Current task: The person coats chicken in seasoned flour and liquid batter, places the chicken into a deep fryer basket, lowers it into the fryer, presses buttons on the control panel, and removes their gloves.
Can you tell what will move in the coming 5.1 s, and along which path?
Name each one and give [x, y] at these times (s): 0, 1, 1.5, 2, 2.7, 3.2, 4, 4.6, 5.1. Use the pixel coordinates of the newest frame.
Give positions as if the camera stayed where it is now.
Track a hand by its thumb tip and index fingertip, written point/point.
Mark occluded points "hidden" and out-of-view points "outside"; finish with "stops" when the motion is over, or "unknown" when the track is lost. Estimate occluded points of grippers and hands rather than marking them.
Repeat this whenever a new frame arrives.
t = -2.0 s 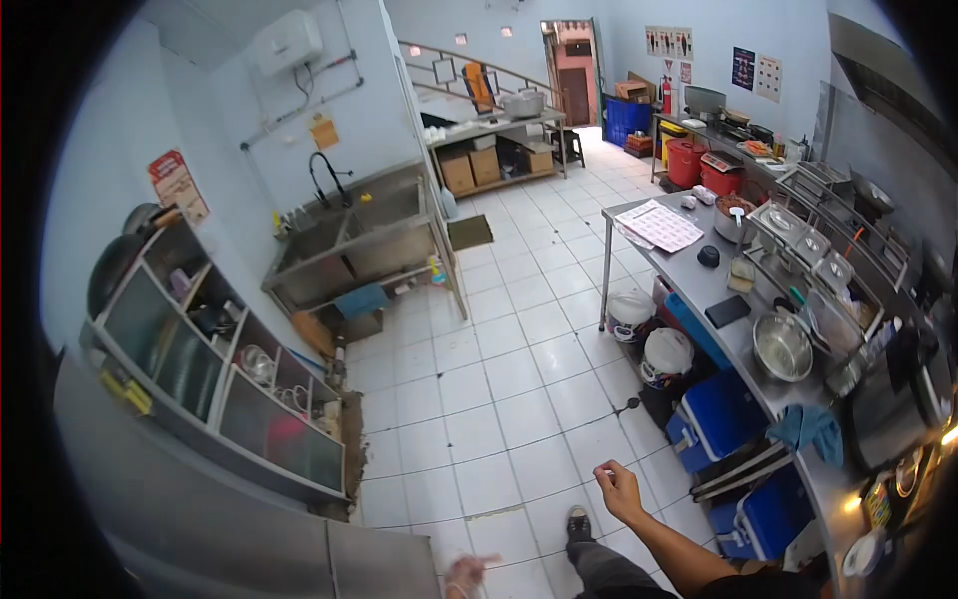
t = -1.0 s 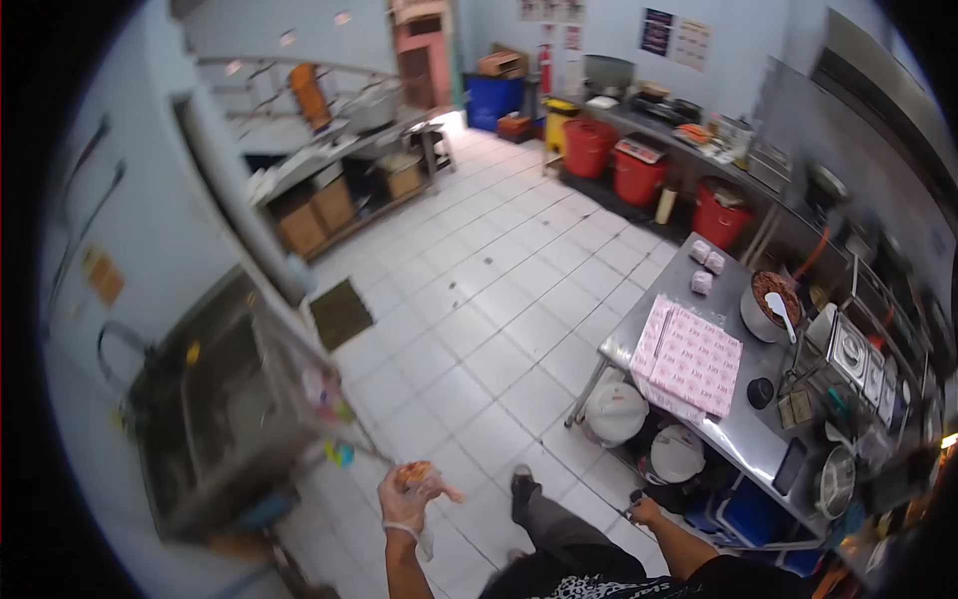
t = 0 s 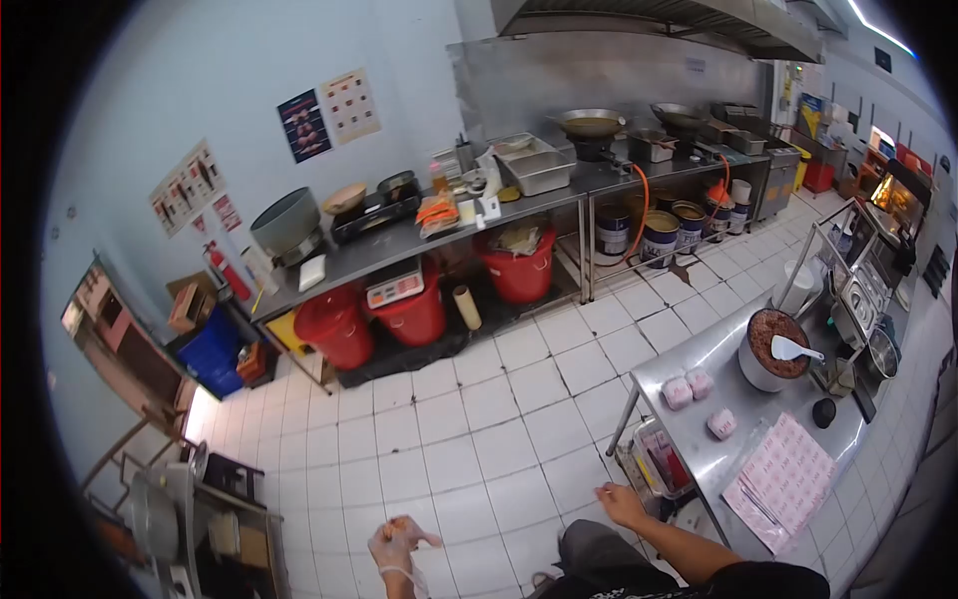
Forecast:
raw chicken piece: [403, 530] [593, 222] [708, 196] [730, 163] [738, 134] [732, 110] [724, 122] stops
left hand: [405, 530]/[400, 529] [597, 226]/[595, 223] [710, 196]/[709, 196] [734, 159]/[732, 162] [739, 136]/[738, 141] [733, 114]/[727, 113] [710, 137]/[701, 130] [717, 131]/[708, 130] [715, 140]/[712, 140]
right hand: [596, 491]/[600, 493] [646, 286]/[652, 292] [724, 258]/[729, 268] [742, 181]/[745, 184] [713, 148]/[711, 144] [736, 134]/[732, 134] [760, 127]/[757, 128] stops

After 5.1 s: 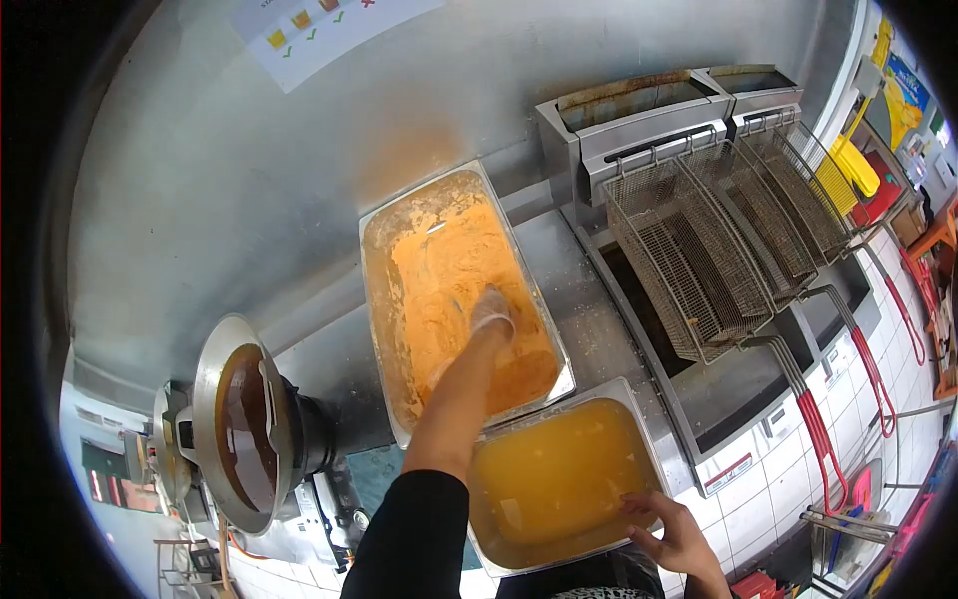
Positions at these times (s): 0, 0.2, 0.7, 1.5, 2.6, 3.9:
left hand: [506, 309]/[496, 307] [489, 293]/[477, 290] [498, 297]/[488, 282] [492, 322]/[491, 299] [512, 346]/[493, 329] [516, 323]/[505, 310]
right hand: [627, 532]/[627, 499] [641, 529]/[643, 498] [648, 523]/[651, 492] [658, 524]/[664, 492] stops

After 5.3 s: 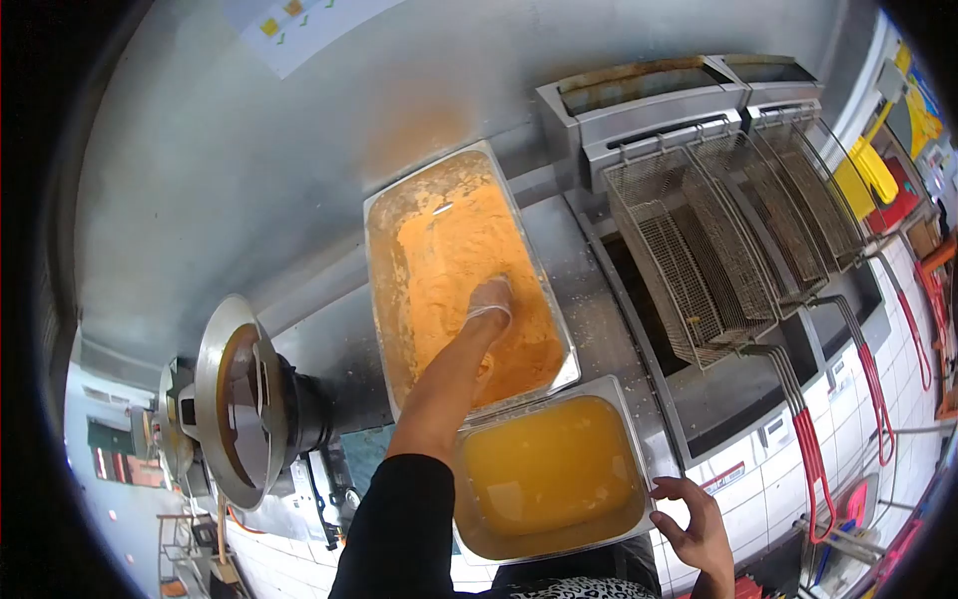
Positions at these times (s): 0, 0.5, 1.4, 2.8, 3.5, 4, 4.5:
raw chicken piece: hidden hidden [497, 284] [525, 456] [517, 445] [531, 435] [529, 460]
left hand: [504, 296]/[503, 292] [511, 301]/[504, 289] [496, 293]/[486, 283] [513, 450]/[506, 442] [522, 462]/[525, 451] [529, 445]/[530, 430] [533, 463]/[531, 457]
right hand: [652, 518]/[660, 487] [639, 513]/[642, 479] [646, 521]/[654, 488] [638, 542]/[647, 505] [628, 555]/[639, 520] [634, 562]/[645, 527] [640, 558]/[650, 524]

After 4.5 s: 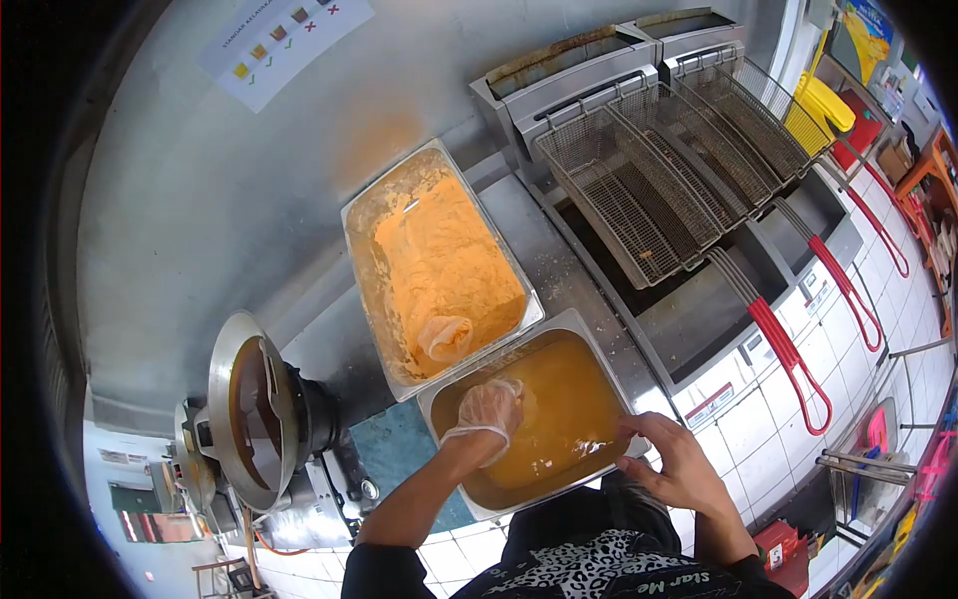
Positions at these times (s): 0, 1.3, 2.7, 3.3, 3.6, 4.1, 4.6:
raw chicken piece: [512, 398] [437, 266] [464, 255] hidden hidden hidden hidden
loose clear plastic glove: [446, 337] [446, 337] [446, 337] [446, 337] [446, 337] [427, 314] [411, 294]
left hand: [515, 400]/[514, 396] [446, 278]/[449, 274] [467, 246]/[466, 246] [471, 316]/[454, 306] [469, 277]/[439, 263] [464, 286]/[448, 265] [394, 270]/[386, 263]
right hand: [623, 461]/[625, 425] [611, 457]/[607, 414] [597, 431]/[598, 397] [587, 432]/[586, 398] [591, 429]/[591, 397] [613, 416]/[614, 380] [594, 427]/[592, 393]

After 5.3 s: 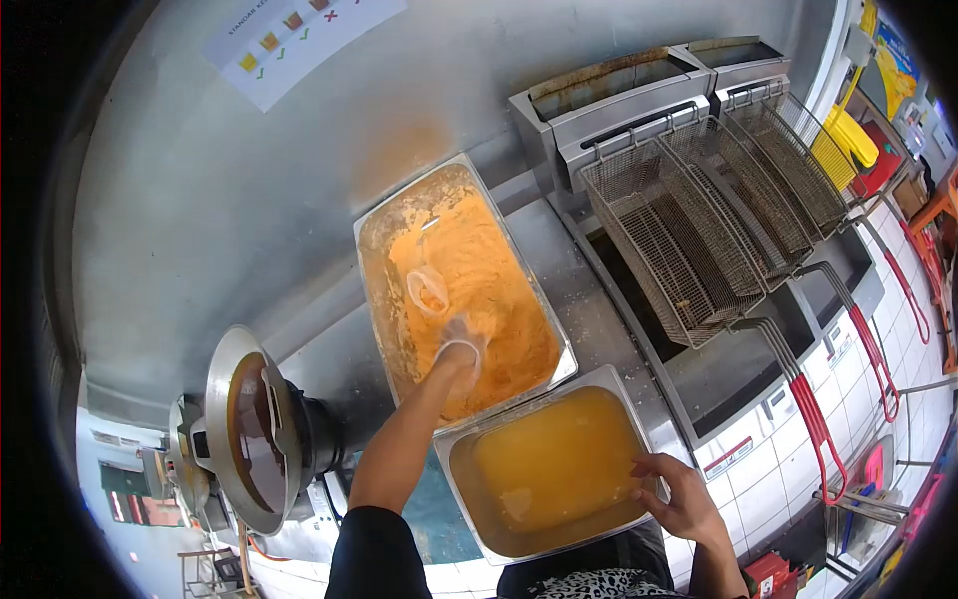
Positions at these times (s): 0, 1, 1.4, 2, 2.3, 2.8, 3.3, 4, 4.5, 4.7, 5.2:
raw chicken piece: hidden hidden [497, 310] hidden hidden hidden hidden hidden [500, 310] [505, 317] [473, 327]
left hand: [483, 333]/[471, 314] [496, 332]/[488, 322] [496, 328]/[486, 323] [505, 321]/[493, 308] [498, 317]/[489, 306] [506, 327]/[491, 308] [507, 332]/[492, 314] [504, 318]/[498, 301] [502, 328]/[488, 314] [493, 328]/[483, 317] [467, 323]/[461, 318]
right hand: [635, 495]/[638, 460] [651, 493]/[655, 458] [647, 513]/[650, 475] [644, 504]/[648, 467] [649, 506]/[652, 469] [655, 501]/[661, 464] [652, 502]/[657, 464] [652, 497]/[656, 459] [653, 502]/[658, 467] [650, 519]/[656, 482] [653, 529]/[658, 492]

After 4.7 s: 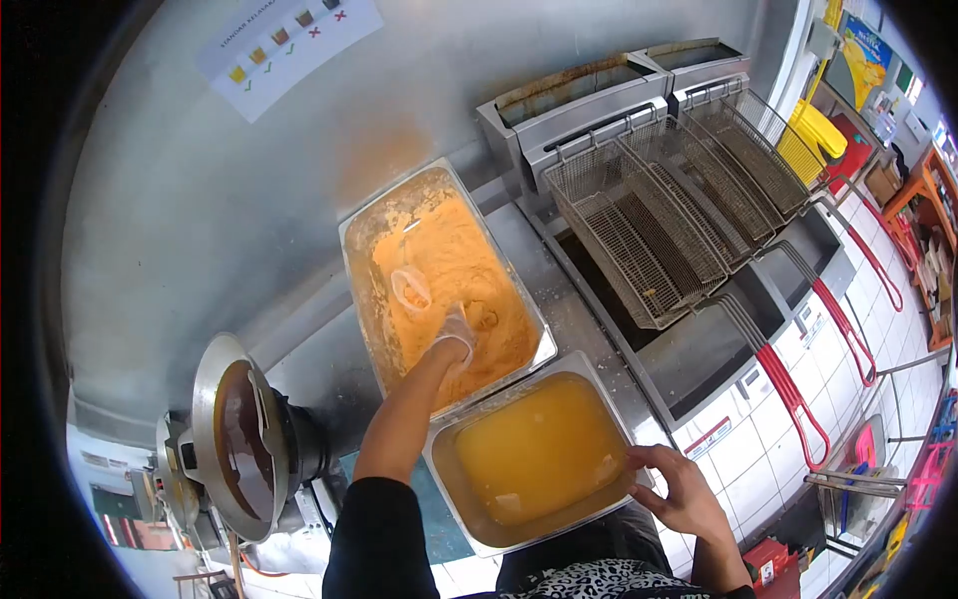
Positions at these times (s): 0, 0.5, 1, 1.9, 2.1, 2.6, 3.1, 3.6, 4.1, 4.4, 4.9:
raw chicken piece: [481, 316] [450, 326] [473, 299] [440, 327] [449, 326] [467, 322] [463, 302] [461, 302] [460, 301] [459, 301] [448, 325]
left hand: [469, 327]/[459, 317] [444, 323]/[438, 318] [478, 308]/[476, 303] [436, 339]/[433, 332] [430, 365]/[425, 359] [456, 359]/[453, 363] [482, 330]/[470, 311] [482, 325]/[463, 304] [475, 337]/[466, 319] [478, 324]/[468, 310] [441, 314]/[437, 310]
right hand: [631, 490]/[632, 454] [634, 499]/[634, 462] [638, 485]/[639, 447] [620, 481]/[620, 444] [622, 481]/[621, 444] [614, 476]/[612, 438] [630, 454]/[629, 419] [639, 452]/[637, 419] [644, 467]/[642, 433] [649, 474]/[649, 438] [639, 496]/[641, 458]

